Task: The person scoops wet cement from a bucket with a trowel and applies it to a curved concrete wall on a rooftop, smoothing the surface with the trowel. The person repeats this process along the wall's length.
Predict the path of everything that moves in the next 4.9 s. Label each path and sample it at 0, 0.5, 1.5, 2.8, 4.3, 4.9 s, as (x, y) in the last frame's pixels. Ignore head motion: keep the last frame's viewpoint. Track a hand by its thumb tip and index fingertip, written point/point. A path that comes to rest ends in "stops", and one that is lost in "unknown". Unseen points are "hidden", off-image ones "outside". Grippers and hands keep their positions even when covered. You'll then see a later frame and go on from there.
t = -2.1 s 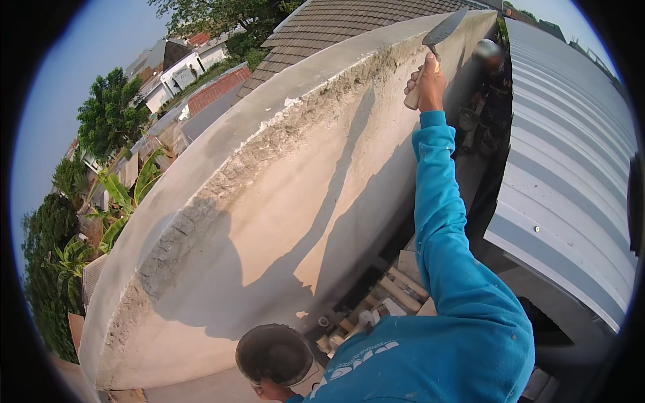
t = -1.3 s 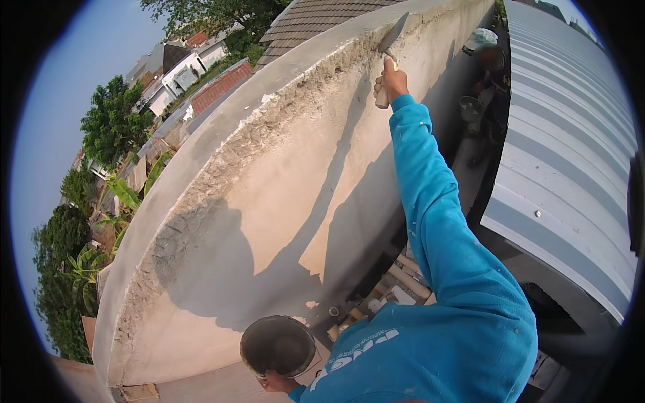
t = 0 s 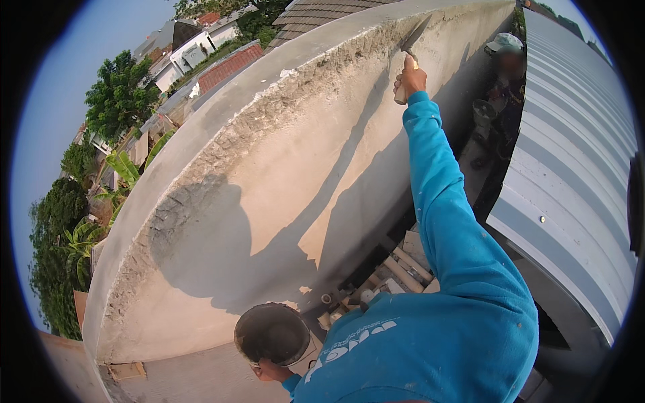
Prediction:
dark cement bucket: (272, 335) (273, 334) (275, 333) (269, 347) (293, 342) (282, 341)
wooden-handled trowel: (410, 52) (425, 46) (401, 48) (433, 181) (436, 217) (429, 264)
pale green water bucket: (484, 114) (484, 114) (484, 114) (484, 114) (410, 229) (394, 272)
left hand: (265, 361)/(257, 359) (262, 357)/(253, 352) (264, 357)/(255, 351) (260, 370)/(252, 369) (277, 361)/(269, 352) (266, 358)/(259, 349)
right hand: (406, 56)/(404, 71) (419, 48)/(411, 61) (399, 53)/(397, 70) (421, 190)/(421, 191) (422, 225)/(433, 220) (418, 270)/(429, 269)

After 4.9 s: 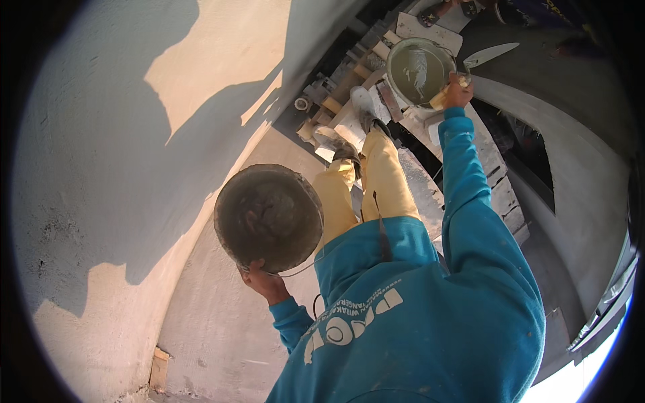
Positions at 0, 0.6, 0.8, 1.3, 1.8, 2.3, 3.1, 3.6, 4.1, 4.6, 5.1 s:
dark cement bucket: (268, 219) (261, 226) (263, 222) (277, 203) (275, 200) (269, 200) (271, 198) (275, 214) (262, 218) (255, 232) (262, 233)
wooden-handled trowel: (469, 69) (419, 121) (411, 122) (393, 122) (373, 139) (374, 137) stops
pale green water bucket: (420, 73) (386, 119) (381, 112) (382, 108) (378, 113) (373, 113) stops
clear plastic cup: hidden hidden hidden hidden hidden (386, 112) (388, 118) (472, 114) hidden hidden hidden
left hand: (259, 262)/(243, 246) (253, 262)/(238, 250) (254, 259)/(238, 246) (266, 239)/(247, 224) (266, 233)/(248, 218) (262, 230)/(243, 218) (263, 232)/(243, 218) (264, 253)/(248, 236) (257, 252)/(240, 243) (253, 264)/(248, 258) (264, 265)/(259, 261)
right hand: (448, 72)/(460, 72) (404, 124)/(407, 125) (397, 123)/(400, 125) (381, 126)/(384, 126) (378, 150)/(385, 148) (374, 101)/(379, 113) (385, 117)/(398, 119) (465, 110)/(481, 110) unknown

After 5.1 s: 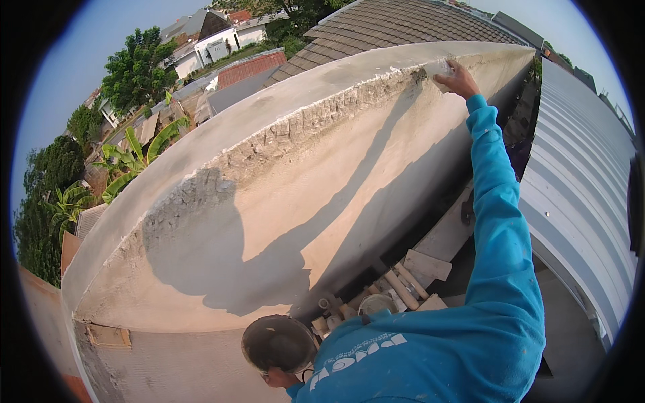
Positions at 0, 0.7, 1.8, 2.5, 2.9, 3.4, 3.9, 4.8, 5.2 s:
dark cement bucket: (278, 345) (280, 346) (281, 367) (273, 355) (275, 362) (272, 355) (276, 351) (287, 344) (278, 367)
clear plastic cup: (443, 75) (369, 82) (223, 136) (252, 110) (378, 99) (407, 295) (383, 323) (363, 280) (222, 261)
left hand: (266, 366)/(261, 365) (277, 368)/(268, 364) (282, 387)/(288, 389) (273, 377)/(268, 375) (272, 383)/(265, 380) (262, 379)/(253, 370) (268, 364)/(259, 356) (281, 370)/(270, 363) (281, 388)/(271, 385)
right hand: (436, 77)/(445, 63) (367, 91)/(372, 64) (222, 160)/(221, 104) (266, 128)/(244, 84) (373, 114)/(379, 79) (402, 301)/(411, 288) (379, 326)/(388, 321) (363, 288)/(363, 268) (222, 265)/(221, 237)

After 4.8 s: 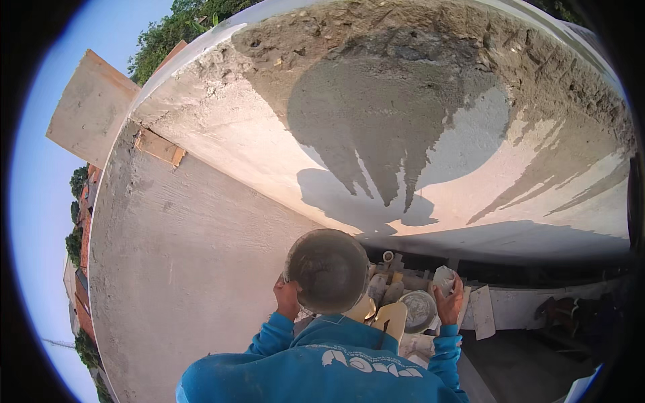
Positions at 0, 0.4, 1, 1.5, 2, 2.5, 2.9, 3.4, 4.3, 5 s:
dark cement bucket: (326, 271) (297, 283) (293, 303) (289, 302) (289, 301) (289, 302) (287, 289) (304, 275) (328, 261) (323, 260)
clear plastic cup: (443, 282) (333, 150) (403, 162) (302, 78) (245, 183) (328, 163) (257, 72) (344, 68) (429, 337) (415, 322)
left hand: (298, 286)/(296, 273) (280, 301)/(275, 291) (283, 324)/(285, 323) (276, 322)/(285, 322) (281, 320)/(275, 316) (277, 318)/(279, 319) (274, 309)/(272, 305) (282, 293)/(280, 284) (294, 270)/(297, 255) (307, 268)/(308, 252)
right hand: (435, 289)/(454, 273) (328, 156)/(354, 122) (388, 166)/(417, 140) (280, 75)/(335, 50) (233, 175)/(259, 143) (316, 161)/(350, 142) (235, 76)/(290, 55) (341, 72)/(398, 72) (420, 335)/(437, 338) (408, 319)/(418, 323)

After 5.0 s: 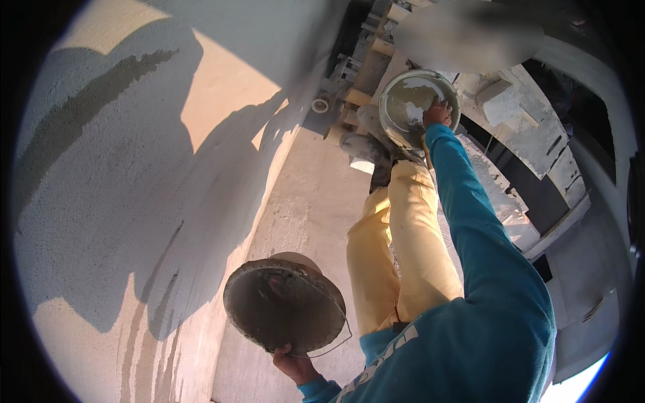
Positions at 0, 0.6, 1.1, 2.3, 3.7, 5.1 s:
dark cement bucket: (285, 303) (284, 298) (275, 264) (288, 276) (278, 287) (279, 306)
clear plastic cup: (433, 100) (439, 121) hidden hidden hidden hidden
left hand: (288, 348)/(273, 328) (288, 343)/(270, 323) (288, 292)/(277, 289) (314, 298)/(306, 299) (300, 310)/(293, 305) (294, 331)/(288, 322)
right hand: (425, 111)/(436, 96) (422, 134)/(439, 92) unknown

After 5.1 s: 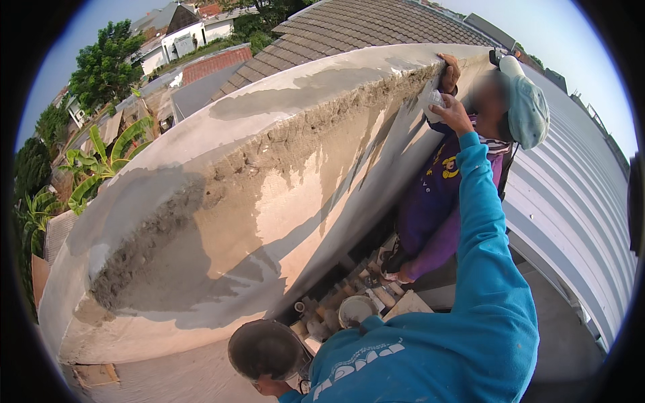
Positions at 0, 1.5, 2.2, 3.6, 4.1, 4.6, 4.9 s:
dark cement bucket: (266, 351) (273, 346) (273, 344) (296, 320) (309, 309) (310, 304) (305, 305)
wooden-handled trowel: hidden hidden hidden (357, 329) (359, 332) (393, 304) (340, 284)
clear plastic cup: (434, 106) (416, 159) (404, 193) hidden hidden hidden hidden
left hand: (262, 373)/(255, 371) (265, 369)/(257, 365) (268, 366)/(258, 362) (282, 334)/(274, 322) (295, 324)/(288, 312) (293, 321)/(281, 304) (290, 329)/(272, 308)
right hand: (428, 107)/(434, 98) (417, 160)/(422, 145) (403, 198)/(410, 184) (357, 336)/(366, 335) (356, 342)/(361, 342) (404, 324)/(408, 317) (376, 300)/(359, 286)

